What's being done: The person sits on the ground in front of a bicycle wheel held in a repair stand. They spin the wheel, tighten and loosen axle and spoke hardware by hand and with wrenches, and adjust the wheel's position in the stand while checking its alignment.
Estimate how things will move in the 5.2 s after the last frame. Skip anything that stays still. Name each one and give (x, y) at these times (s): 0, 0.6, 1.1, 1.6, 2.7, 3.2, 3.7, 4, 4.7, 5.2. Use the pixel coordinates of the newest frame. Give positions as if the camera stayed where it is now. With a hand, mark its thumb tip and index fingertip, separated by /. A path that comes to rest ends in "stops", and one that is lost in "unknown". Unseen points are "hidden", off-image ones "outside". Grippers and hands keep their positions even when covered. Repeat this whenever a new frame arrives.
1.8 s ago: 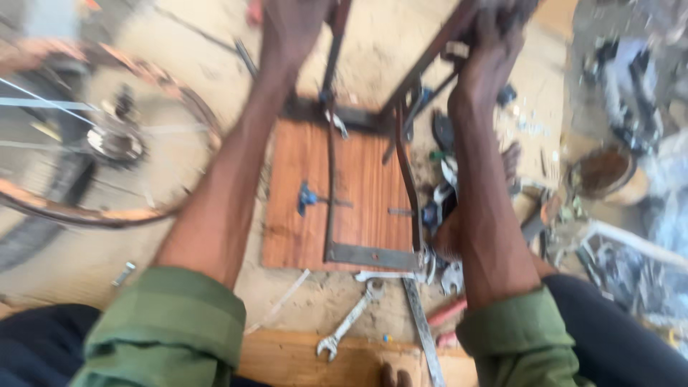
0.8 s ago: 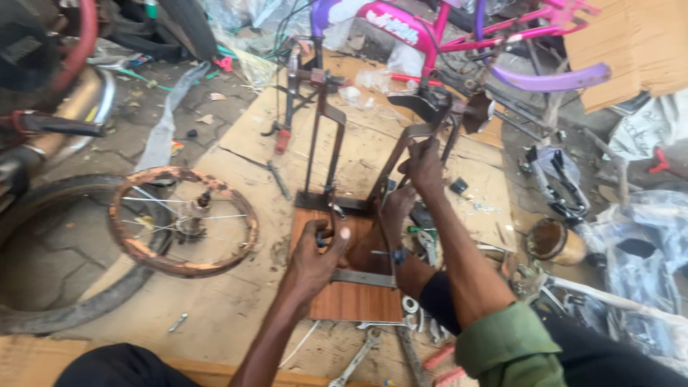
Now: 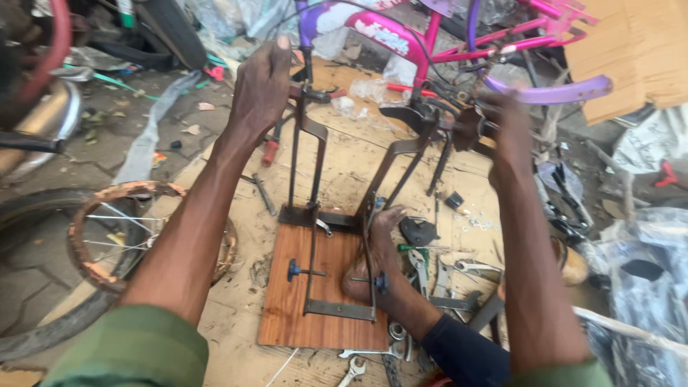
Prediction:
small rusty orange bicycle wheel: (151, 236) (151, 236) (164, 238) (152, 182) (390, 105) (369, 91) (388, 91) (378, 108) (385, 104) (384, 104)
metal truing stand with wooden base: (333, 224) (324, 228) (320, 224) (319, 228) (326, 224) (318, 222) (339, 218) (339, 218) (340, 222) (341, 223)
left hand: (278, 40)/(280, 51) (264, 65)/(250, 47) (204, 224)/(185, 220) (252, 215)/(192, 178) (299, 62)/(297, 66) (309, 60)/(299, 71) (391, 77)/(374, 58) (385, 70)/(372, 76) (381, 75)/(366, 91) (381, 75)/(357, 97)
right hand: (510, 100)/(486, 111) (488, 142)/(524, 125) (481, 110)/(470, 110) (461, 131)/(436, 96) (387, 113)/(421, 79) (362, 99)/(385, 71) (350, 90)/(387, 67) (418, 89)/(426, 71) (456, 176)/(478, 147) (427, 195)/(459, 159)

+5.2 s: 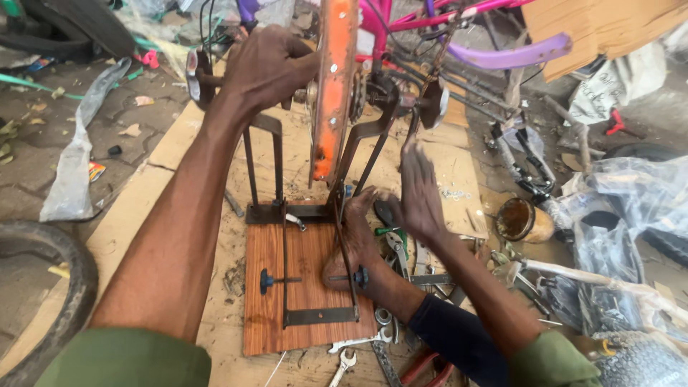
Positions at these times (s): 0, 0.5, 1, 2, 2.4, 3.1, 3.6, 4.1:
small rusty orange bicycle wheel: (333, 88) (336, 84) (336, 89) (344, 85) (345, 84) (338, 79) (340, 86) (349, 82)
left hand: (327, 53)/(304, 80) (324, 48)/(304, 76) (325, 60)/(302, 87) (329, 62)/(314, 79) (334, 60)/(317, 82) (333, 47)/(316, 71) (339, 62)/(313, 65) (341, 82)/(326, 36)
right hand: (392, 176)/(420, 136) (399, 160)/(427, 120) (434, 117)/(437, 72) (462, 102)/(456, 81) (456, 116)/(456, 69) (450, 74)/(424, 99) (442, 62)/(423, 89) (438, 60)/(425, 91)

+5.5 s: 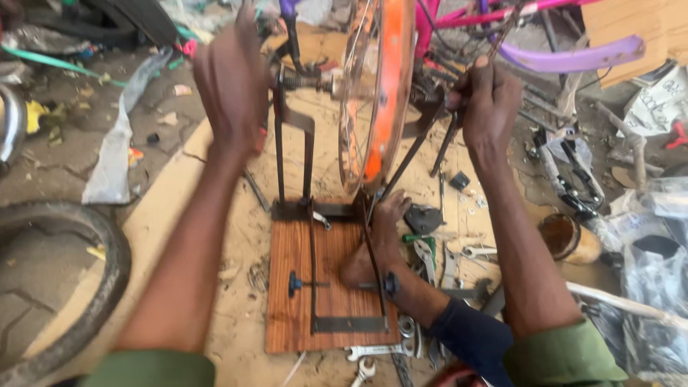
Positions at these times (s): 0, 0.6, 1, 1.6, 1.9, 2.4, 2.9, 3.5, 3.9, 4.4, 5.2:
small rusty orange bicycle wheel: (378, 91) (378, 91) (381, 81) (384, 81) (382, 84) (380, 82) (390, 92) (359, 132) stops
metal truing stand with wooden base: (331, 213) (327, 210) (329, 212) (328, 211) (329, 212) (331, 213) (331, 213) (330, 215) (329, 213) (328, 217) (309, 261)
left hand: (253, 32)/(248, 38) (262, 33)/(260, 61) (312, 5)/(311, 11) (276, 167)/(288, 170) (387, 18)/outside (296, 128)/(304, 130) (311, 126)/(349, 161) (314, 197)/(328, 214) (305, 168)/(309, 184) (317, 209)/(313, 184) (297, 242)/(290, 218)
right hand: (487, 56)/(463, 85) (489, 59)/(465, 89) (490, 54)/(465, 85) (491, 56)/(465, 85) (490, 56)/(466, 85) (487, 59)/(463, 86) (492, 62)/(469, 87) (489, 61)/(467, 86) (486, 61)/(465, 85) (473, 64)/(467, 79) (463, 101)/(453, 112)

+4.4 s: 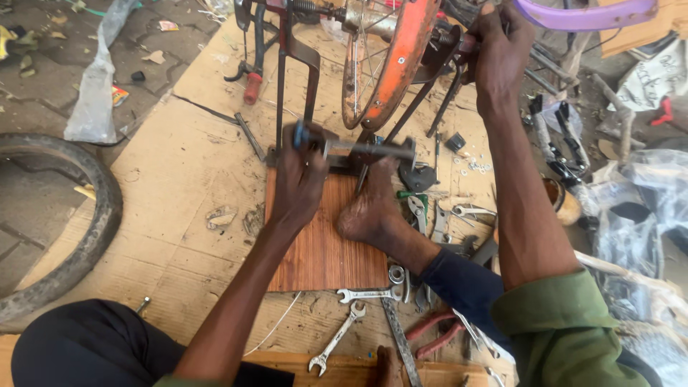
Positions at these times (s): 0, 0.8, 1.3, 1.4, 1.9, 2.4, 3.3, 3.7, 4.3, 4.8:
metal truing stand with wooden base: (328, 164) (308, 206) (308, 218) (305, 220) (294, 216) (307, 213) (312, 213) (311, 213) (313, 209) (313, 207)
left hand: (320, 153)/(315, 129) (301, 181)/(291, 160) (304, 192)/(282, 145) (313, 208)/(281, 157) (327, 237)/(279, 194) (335, 191)/(354, 120) (332, 173)/(344, 129) (334, 173)/(348, 124) (332, 172)/(346, 129) (331, 179)/(341, 139)
right hand: (487, 11)/(479, 28) (475, 48)/(463, 60) (459, 127)/(459, 125) (414, 174)/(400, 172) (405, 225)/(387, 221) (403, 185)/(396, 167) (404, 180)/(399, 166) (405, 188)/(412, 160) (401, 187)/(399, 168) (370, 174)/(362, 189)

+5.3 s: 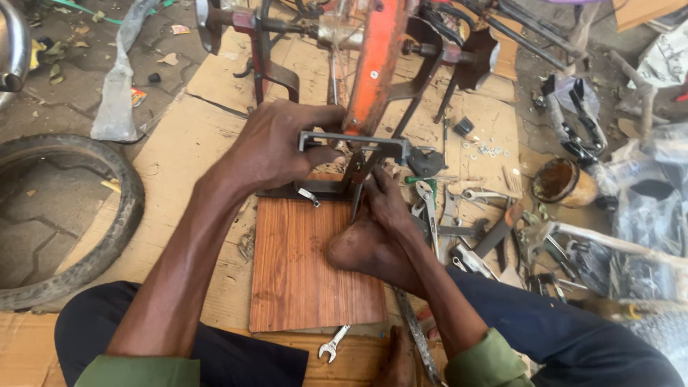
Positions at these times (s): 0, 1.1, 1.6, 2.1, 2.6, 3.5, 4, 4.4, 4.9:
small rusty orange bicycle wheel: (368, 49) (368, 49) (365, 67) (363, 68) (364, 61) (372, 61) (370, 63) (368, 62) (375, 41)
left hand: (335, 155)/(347, 116) (337, 164)/(344, 102) (324, 15)/(297, 37) (297, 55)/(317, 90) outside/(348, 12) (380, 12)/outside (349, 94)/(345, 94) (392, 24)/(398, 1) (380, 6)/outside
right hand: (367, 180)/(361, 171) (368, 178)/(376, 176) (339, 279)/(339, 278) (340, 298)/(343, 300) (377, 290)/(380, 290) (374, 144)/(381, 136) (374, 159)/(388, 147) stops

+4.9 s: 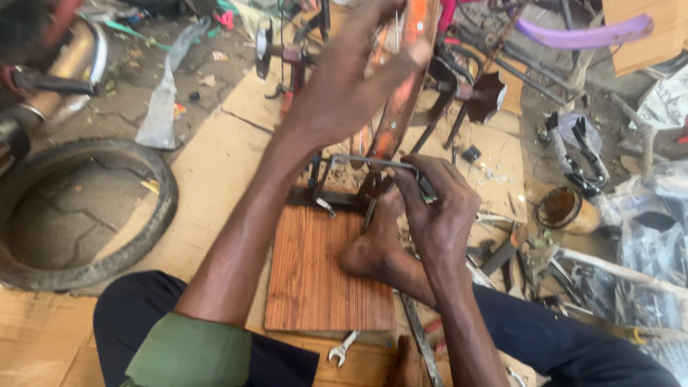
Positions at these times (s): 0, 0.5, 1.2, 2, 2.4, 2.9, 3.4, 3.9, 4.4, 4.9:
small rusty orange bicycle wheel: (400, 73) (398, 74) (393, 95) (393, 75) (399, 82) (394, 89) stops
left hand: (407, 47)/(396, 4) (391, 95)/(379, 55) (395, 98)/(395, 44) (352, 66)/(349, 83) (409, 48)/(409, 32) (342, 64)/(353, 57) (377, 111)/(376, 100) (397, 102)/(389, 73) (347, 98)/(355, 130) (388, 29)/(373, 47)
right hand: (396, 173)/(406, 159) (407, 174)/(413, 154) (413, 196)/(426, 163) (412, 186)/(418, 156) (415, 184)/(421, 161) (419, 178)/(419, 164) (418, 177)/(417, 162) (416, 179)/(418, 162) (420, 173)/(413, 162) (425, 181)/(427, 167)

